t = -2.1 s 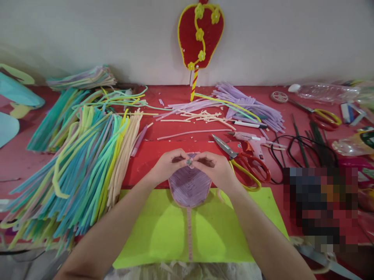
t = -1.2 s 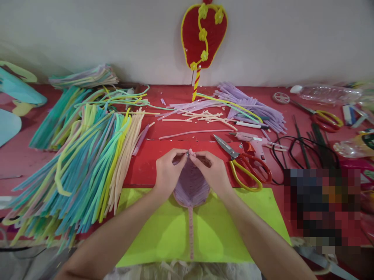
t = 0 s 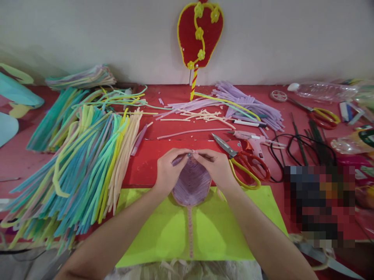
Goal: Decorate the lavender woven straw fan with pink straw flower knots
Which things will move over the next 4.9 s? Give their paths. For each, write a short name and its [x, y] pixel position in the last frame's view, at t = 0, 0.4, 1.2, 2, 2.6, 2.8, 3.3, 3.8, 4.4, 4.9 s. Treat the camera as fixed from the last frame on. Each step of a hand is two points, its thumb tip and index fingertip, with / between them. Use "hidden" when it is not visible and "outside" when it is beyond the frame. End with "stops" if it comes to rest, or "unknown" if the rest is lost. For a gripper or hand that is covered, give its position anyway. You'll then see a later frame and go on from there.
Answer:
left hand: [187, 156]/[191, 152] [187, 159]/[191, 155] [190, 158]/[193, 157] [190, 159]/[190, 153] [187, 156]/[189, 157] [188, 157]/[189, 157] [187, 158]/[189, 159] [186, 153]/[187, 156] [184, 151]/[185, 154] [183, 150]/[185, 156]

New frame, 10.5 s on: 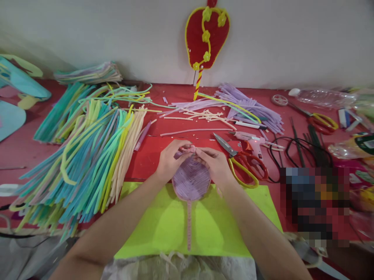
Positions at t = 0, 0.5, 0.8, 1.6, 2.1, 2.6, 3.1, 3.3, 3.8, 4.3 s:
left hand: [191, 153]/[190, 148] [191, 153]/[192, 155] [193, 156]/[194, 157] [191, 153]/[192, 155] [189, 152]/[190, 154] [193, 155]/[191, 151] [188, 151]/[188, 149] [189, 152]/[188, 149] [188, 148]/[189, 144] [190, 150]/[191, 152]

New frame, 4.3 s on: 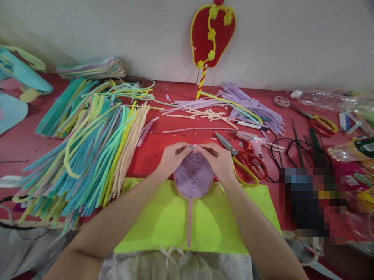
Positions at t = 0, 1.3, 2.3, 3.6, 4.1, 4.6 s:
pink straw flower knot: [195, 148] [203, 146] [201, 149] [198, 153] stops
pink hot glue gun: [254, 140] [254, 140] [254, 140] hidden [272, 135] [249, 128]
left hand: [193, 147]/[193, 150] [192, 156]/[197, 149] [195, 156]/[198, 151] [190, 152]/[188, 145] [187, 151]/[187, 146] [195, 152]/[198, 149]
right hand: [199, 149]/[198, 147] [206, 145]/[204, 146] [204, 147]/[203, 149] unknown

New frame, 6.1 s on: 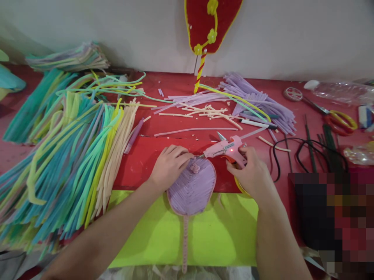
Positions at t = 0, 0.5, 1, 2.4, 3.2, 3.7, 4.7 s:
pink hot glue gun: [227, 148] [227, 148] [227, 148] [228, 150] [229, 150] [229, 149] [257, 145]

